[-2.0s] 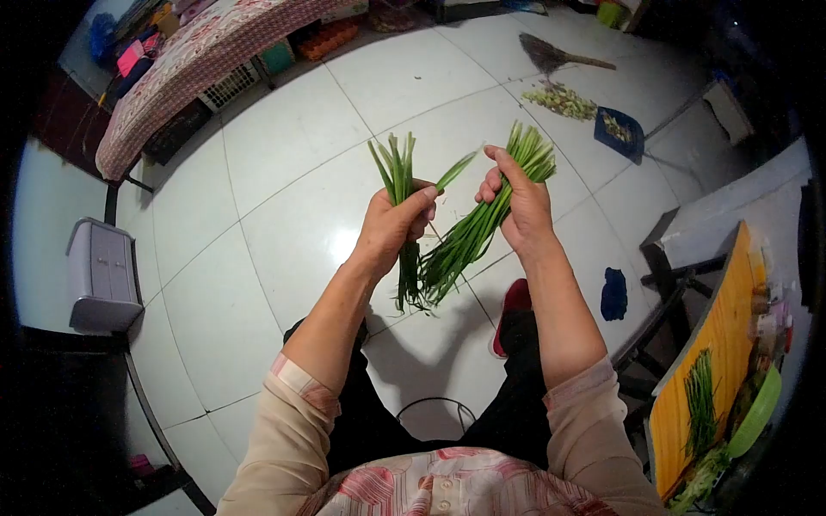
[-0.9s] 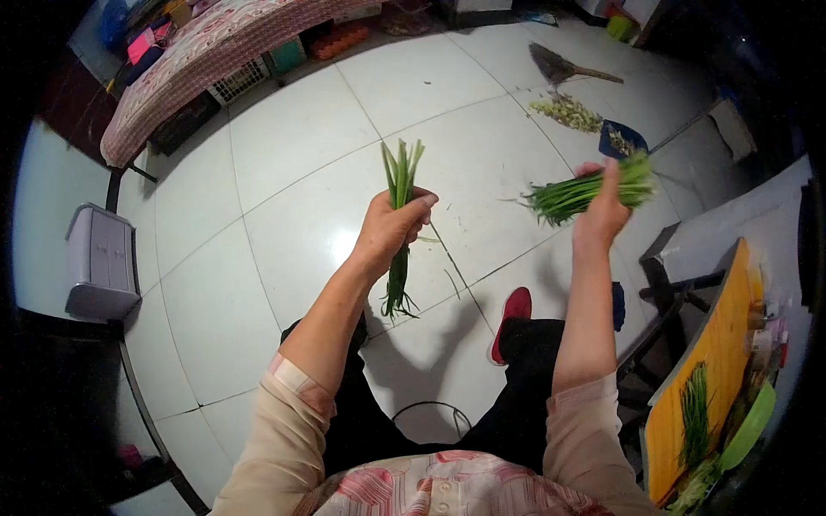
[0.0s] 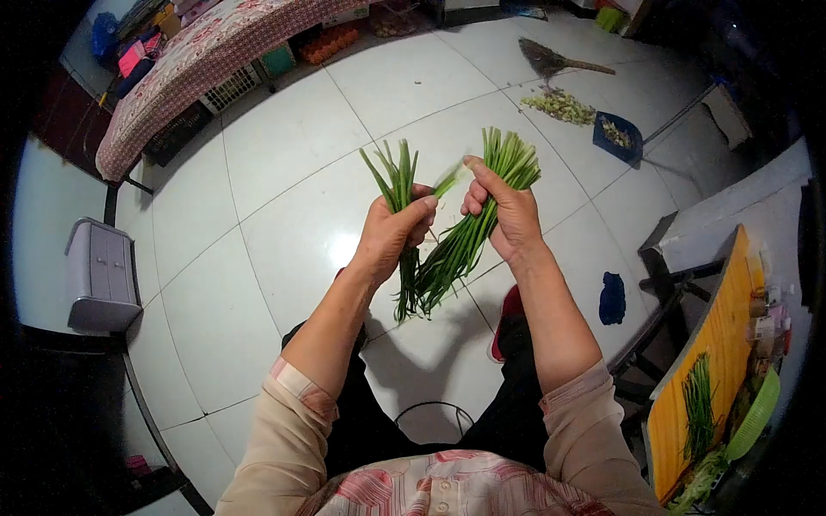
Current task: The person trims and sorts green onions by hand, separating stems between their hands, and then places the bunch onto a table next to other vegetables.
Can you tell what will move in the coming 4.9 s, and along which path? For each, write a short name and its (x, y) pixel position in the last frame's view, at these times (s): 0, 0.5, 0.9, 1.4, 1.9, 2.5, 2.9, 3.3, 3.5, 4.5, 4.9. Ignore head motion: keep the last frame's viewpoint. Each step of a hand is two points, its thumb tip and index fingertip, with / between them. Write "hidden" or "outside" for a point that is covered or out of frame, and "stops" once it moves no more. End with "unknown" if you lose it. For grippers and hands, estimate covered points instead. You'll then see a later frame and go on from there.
thick bunch of green onions: (480, 224) (455, 230) (493, 211) (516, 215) (475, 223) (468, 231) (451, 234) (551, 190) (531, 197) (530, 191) (495, 222)
thin bunch of green onions: (405, 227) (407, 227) (401, 231) (395, 229) (416, 237) (400, 227) (402, 227) (378, 225) (381, 227) (358, 230) (389, 231)
left hand: (432, 198)/(431, 199) (435, 197)/(433, 200) (429, 201)/(435, 203) (415, 188)/(428, 196) (450, 214)/(450, 222) (420, 190)/(419, 191) (424, 191)/(422, 196) (394, 182)/(394, 191) (399, 185)/(398, 196) (379, 190)/(378, 200) (404, 194)/(415, 193)
right hand: (477, 167)/(466, 166) (445, 183)/(448, 196) (501, 156)/(493, 158) (532, 155)/(529, 162) (454, 179)/(462, 193) (470, 169)/(461, 167) (446, 180)/(444, 188) (596, 156)/(593, 155) (558, 155)/(555, 160) (602, 161)/(589, 155) (515, 157)/(511, 162)

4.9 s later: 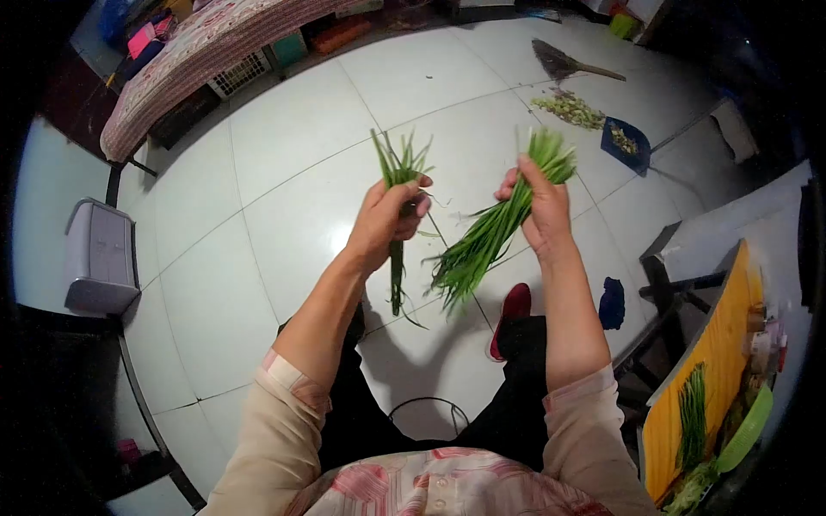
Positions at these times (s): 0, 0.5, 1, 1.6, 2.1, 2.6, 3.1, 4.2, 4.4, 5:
thick bunch of green onions: (505, 219) (478, 231) (485, 227) (457, 223) (545, 197) (476, 222) (473, 228) stops
thin bunch of green onions: (399, 222) (420, 228) (409, 222) (407, 218) (406, 222) (415, 223) (411, 223) (410, 218) stops
left hand: (415, 185)/(427, 185) (438, 209)/(455, 216) (438, 187)/(436, 201) (435, 183)/(437, 198) (433, 189)/(442, 204) (449, 195)/(451, 214) (432, 183)/(444, 193) (437, 193)/(442, 198) stops
right hand: (528, 155)/(524, 161) (471, 169)/(465, 171) (483, 167)/(484, 174) (454, 172)/(449, 175) (555, 155)/(555, 161) (462, 172)/(463, 182) (470, 170)/(471, 180) (450, 183)/(447, 192) (451, 184)/(447, 191) (459, 175)/(462, 186)

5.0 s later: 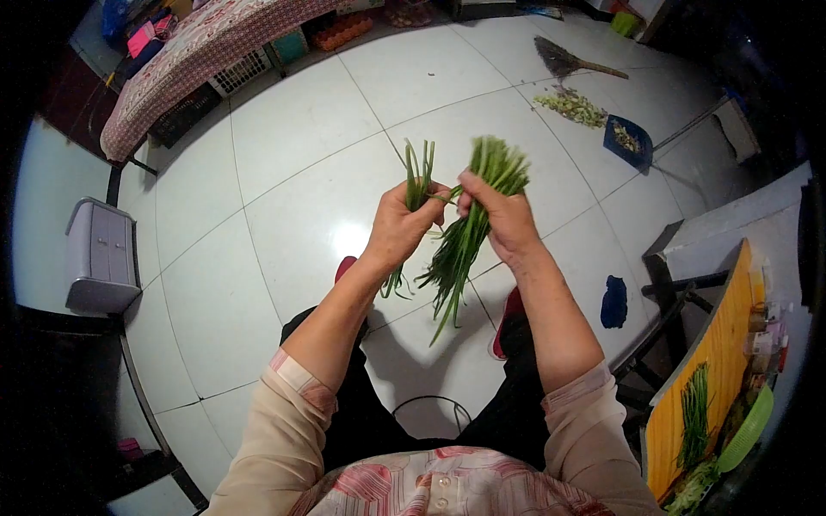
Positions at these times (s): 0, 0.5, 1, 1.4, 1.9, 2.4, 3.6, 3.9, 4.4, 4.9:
thick bunch of green onions: (474, 227) (541, 207) (493, 214) (469, 226) (475, 224) (475, 225) (476, 230) (473, 230) (479, 222) (540, 211)
thin bunch of green onions: (410, 217) (362, 211) (403, 221) (422, 218) (423, 218) (420, 217) (410, 228) (410, 226) (414, 223) (400, 219)
left hand: (446, 190)/(447, 198) (377, 166)/(382, 164) (436, 197)/(438, 187) (457, 202)/(453, 197) (458, 202)/(456, 202) (456, 203)/(453, 199) (436, 183)/(440, 190) (431, 178)/(438, 186) (439, 183)/(439, 194) (426, 190)/(428, 177)
right hand: (465, 174)/(467, 185) (578, 155)/(577, 158) (505, 162)/(506, 162) (476, 171)/(477, 170) (477, 174)/(477, 175) (477, 173)/(475, 176) (472, 178)/(464, 179) (461, 186)/(458, 186) (472, 176)/(473, 177) (564, 157)/(564, 164)

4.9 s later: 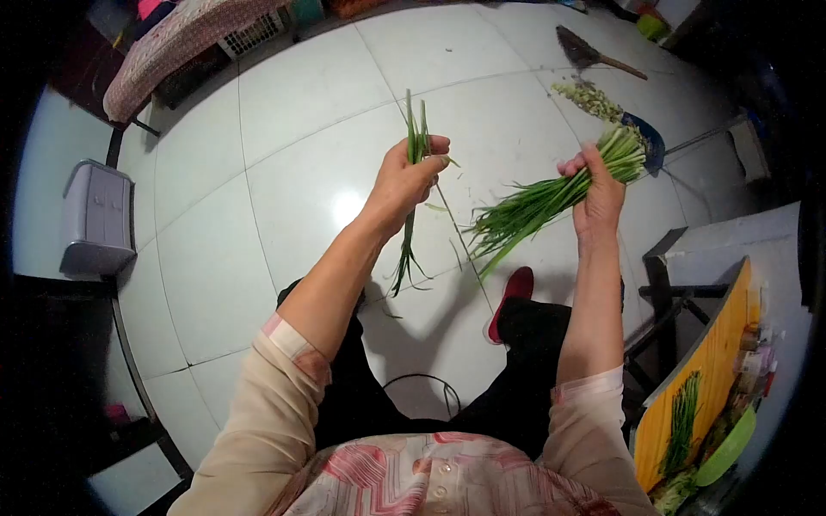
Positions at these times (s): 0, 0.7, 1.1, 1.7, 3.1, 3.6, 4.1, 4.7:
thick bunch of green onions: (558, 196) (516, 208) (523, 209) (491, 201) (582, 178) (501, 207) (514, 204) (489, 205)
thin bunch of green onions: (413, 188) (452, 206) (451, 194) (437, 180) (393, 183) (438, 203) (430, 187) (435, 181)
left hand: (444, 161)/(446, 148) (489, 177)/(494, 203) (482, 151)/(492, 172) (471, 153)/(469, 157) (428, 149)/(431, 156) (478, 180)/(480, 205) (463, 154)/(471, 174) (474, 158)/(472, 167)
right hand: (588, 145)/(587, 151) (506, 155)/(507, 170) (530, 147)/(529, 156) (495, 142)/(494, 146) (629, 146)/(626, 144) (495, 148)/(493, 150) (519, 142)/(516, 150) (499, 150)/(486, 145)

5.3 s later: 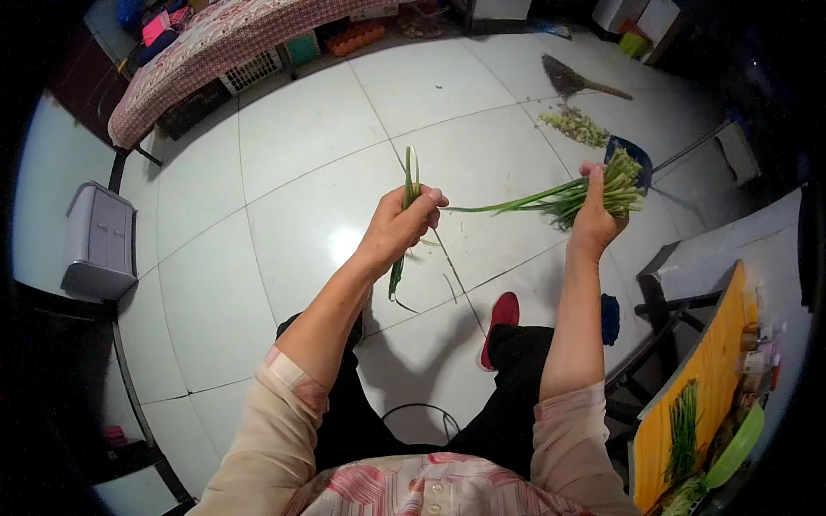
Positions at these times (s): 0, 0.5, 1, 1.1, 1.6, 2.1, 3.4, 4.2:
thick bunch of green onions: (578, 197) (478, 241) (480, 240) (478, 240) (529, 204) (464, 248) (520, 208) (464, 229)
thin bunch of green onions: (405, 224) (426, 231) (420, 232) (422, 233) (417, 232) (424, 231) hidden hidden
left hand: (437, 193)/(442, 207) (452, 215)/(460, 226) (445, 218)/(448, 230) (451, 220)/(453, 233) (446, 220)/(444, 241) (448, 223)/(453, 231) (437, 205)/(436, 222) (481, 261)/(458, 193)
right hand: (598, 166)/(590, 171) (465, 195)/(460, 198) (471, 194)/(461, 194) (465, 197)/(456, 196) (578, 164)/(564, 163) (457, 203)/(455, 199) (593, 167)/(584, 169) (467, 185)/(464, 188)

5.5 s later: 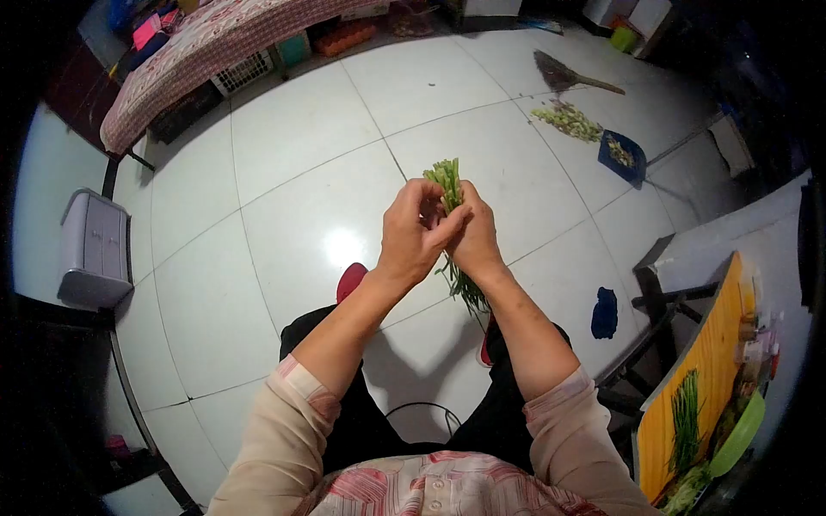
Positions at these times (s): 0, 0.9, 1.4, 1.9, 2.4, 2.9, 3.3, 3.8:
thick bunch of green onions: (453, 235) (459, 235) (456, 234) (489, 247) (773, 355) (722, 408) (710, 406) (705, 412)
left hand: (464, 209)/(439, 195) (453, 202)/(455, 182) (445, 202)/(445, 189) (489, 275)/(485, 236) (497, 305)/(481, 312) (437, 316)/(426, 317) stops
right hand: (430, 210)/(447, 196) (432, 208)/(448, 191) (432, 210)/(444, 197) (509, 195)/(505, 204) unknown

